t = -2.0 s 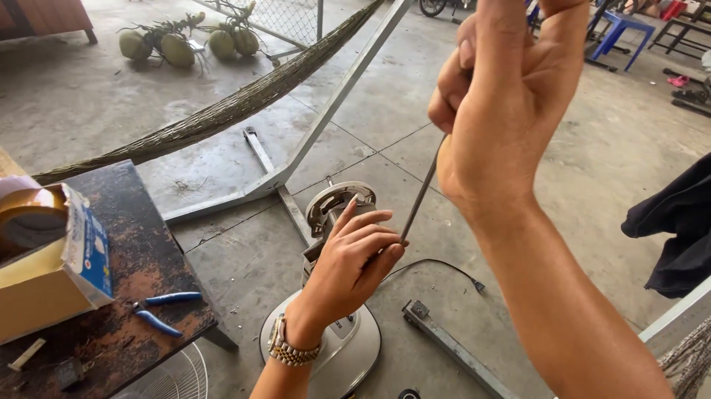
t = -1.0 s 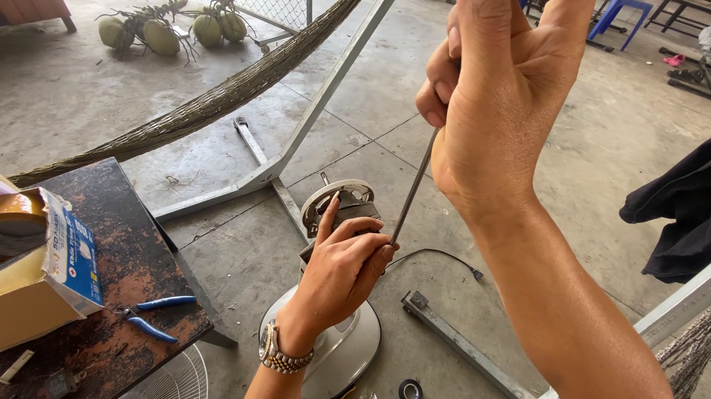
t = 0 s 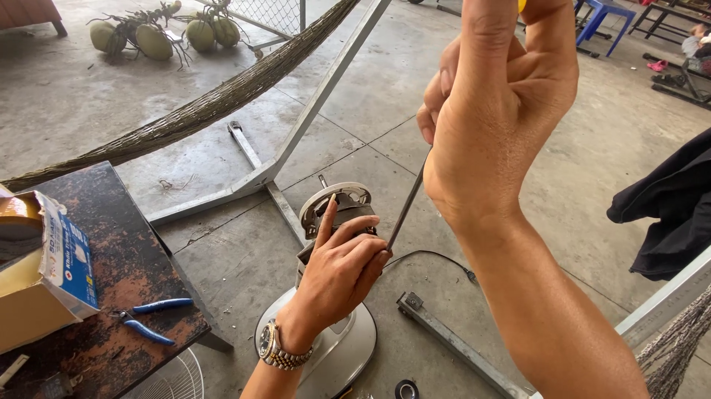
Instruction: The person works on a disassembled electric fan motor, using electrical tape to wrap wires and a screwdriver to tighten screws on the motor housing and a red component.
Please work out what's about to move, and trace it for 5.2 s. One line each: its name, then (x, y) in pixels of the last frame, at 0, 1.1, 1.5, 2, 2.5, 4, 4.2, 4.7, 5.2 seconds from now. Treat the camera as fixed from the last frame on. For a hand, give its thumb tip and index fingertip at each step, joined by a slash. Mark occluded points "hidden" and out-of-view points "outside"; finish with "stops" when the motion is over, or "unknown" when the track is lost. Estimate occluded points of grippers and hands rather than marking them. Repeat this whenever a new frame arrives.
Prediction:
yellow and red screwdriver: (433, 144) (466, 93) (471, 85) (466, 84) (461, 88) (459, 63) (452, 68) (451, 87) (461, 74)
left hand: (385, 251)/(384, 254) (389, 253)/(379, 258) (392, 256)/(381, 257) (393, 255)/(378, 258) (401, 276)/(383, 258) (380, 274)/(372, 267) (378, 273)/(373, 268) (380, 275)/(373, 265) (383, 272)/(373, 264)
right hand: outside/(480, 2) outside/(497, 16) outside/(484, 89) outside/(482, 19) outside/(477, 87) outside/(438, 19) outside/(461, 57) (482, 25)/(453, 42) (495, 36)/(458, 62)

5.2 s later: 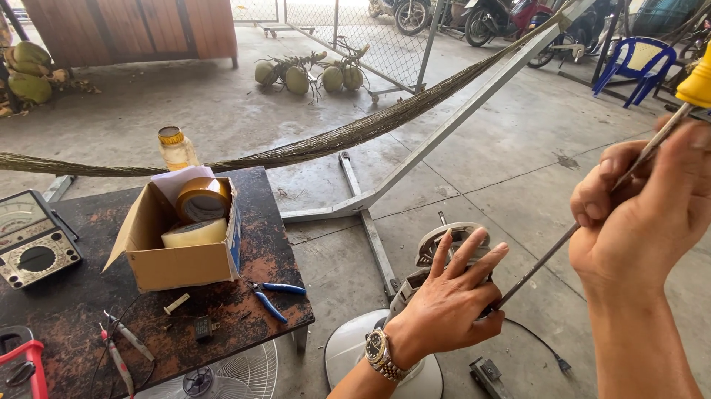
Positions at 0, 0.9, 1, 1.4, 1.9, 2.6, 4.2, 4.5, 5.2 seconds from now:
yellow and red screwdriver: (647, 153) (651, 159) (648, 161) (629, 181) (639, 172) (641, 171) (643, 317) (622, 329) (590, 348)
left hand: (502, 314)/(490, 305) (504, 316)/(489, 306) (504, 314)/(487, 306) (504, 316)/(488, 307) (506, 316)/(488, 307) (508, 317)/(488, 308) (503, 315)/(488, 309) (508, 314)/(494, 309) (494, 300)/(499, 295)
right hand: (698, 130)/(641, 142) (691, 143)/(632, 150) (684, 141)/(652, 142) (659, 139)/(643, 163) (685, 154)/(627, 144) (670, 152)/(645, 148) outside/(684, 307) unknown

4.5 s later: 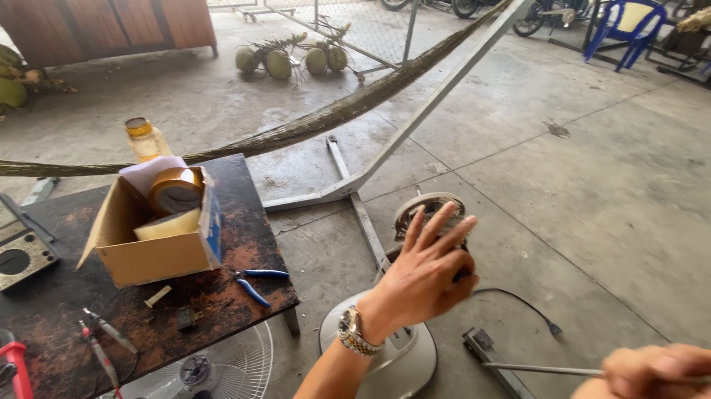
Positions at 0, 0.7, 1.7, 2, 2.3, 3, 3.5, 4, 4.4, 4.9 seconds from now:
yellow and red screwdriver: (586, 285) (563, 308) (550, 304) (551, 305) (561, 318) (539, 315) (492, 325) (522, 284) (517, 262) (506, 255)
red capacitor with wires: hidden hidden (389, 296) (389, 296) (389, 296) (401, 322) (454, 339) (484, 306) (472, 277) (466, 264)
left hand: (475, 280)/(462, 276) (458, 267)/(464, 262) (229, 306)/(226, 298) (237, 304)/(233, 293) (345, 313)/(351, 308) (400, 334)/(402, 326) (467, 360)/(450, 357) (463, 298)/(470, 268) (461, 292)/(462, 242) (465, 261)/(470, 228)

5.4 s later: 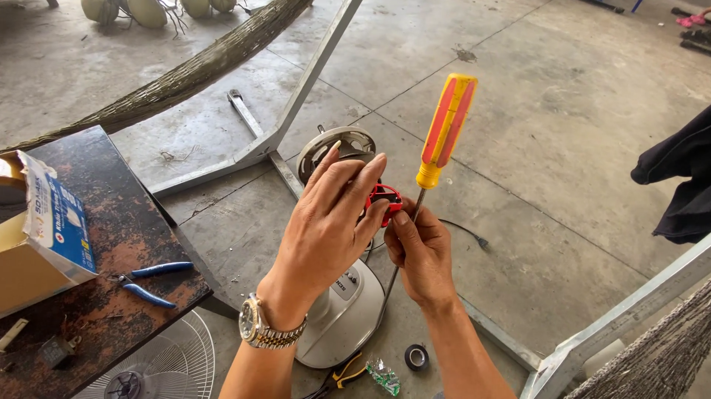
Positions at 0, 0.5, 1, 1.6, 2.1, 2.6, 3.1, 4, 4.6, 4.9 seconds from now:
yellow and red screwdriver: (424, 186) (425, 190) (424, 197) (422, 199) (419, 200) (416, 200) (413, 204) stops
left hand: (387, 198)/(383, 159) (388, 200)/(384, 164) (384, 206)/(391, 177) (394, 234)/(391, 226) (381, 222)/(388, 218) (379, 229)/(391, 219) (387, 234)/(390, 216) (370, 220)/(324, 140) (374, 220)/(360, 157) (378, 209)/(370, 175)
right hand: (400, 214)/(391, 203) (394, 216)/(387, 199) (392, 222)/(387, 201) stops

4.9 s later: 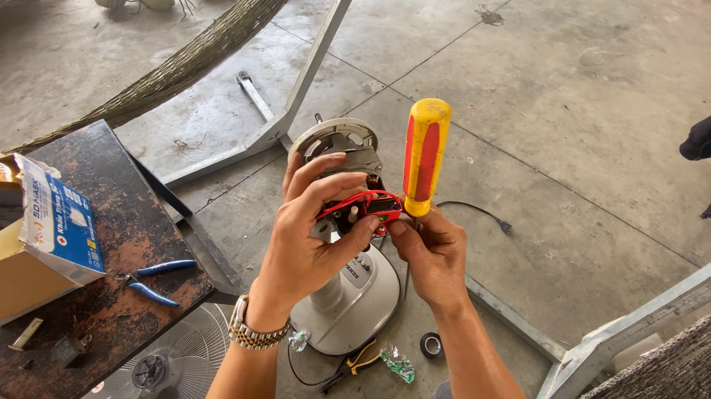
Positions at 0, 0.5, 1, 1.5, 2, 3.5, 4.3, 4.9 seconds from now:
yellow and red screwdriver: (418, 202) (651, 197) (570, 67) outside outside outside outside outside
left hand: (373, 216)/(362, 178) (375, 221)/(350, 179) (372, 220)/(352, 186) (375, 221)/(341, 178) (375, 222)/(343, 177) (372, 221)/(350, 186) stops
right hand: (396, 225)/(391, 205) (641, 225)/(603, 185) unknown

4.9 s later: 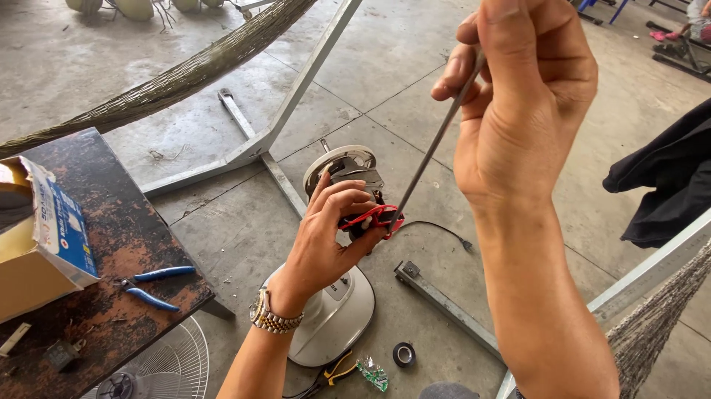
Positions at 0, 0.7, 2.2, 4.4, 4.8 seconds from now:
yellow and red screwdriver: (475, 69) (543, 154) (420, 218) hidden (409, 242)
red capacitor with wires: (387, 218) (388, 218) (379, 238) (405, 227) (375, 262)
left hand: (382, 227)/(368, 200) (383, 231)/(365, 185) (389, 253)/(386, 251) (157, 341)/(149, 343) (122, 324)/(118, 333)
right hand: (500, 0)/(495, 28) (503, 168)/(489, 182) (392, 233)/(393, 246) (409, 232)/(411, 224) (393, 270)/(405, 258)

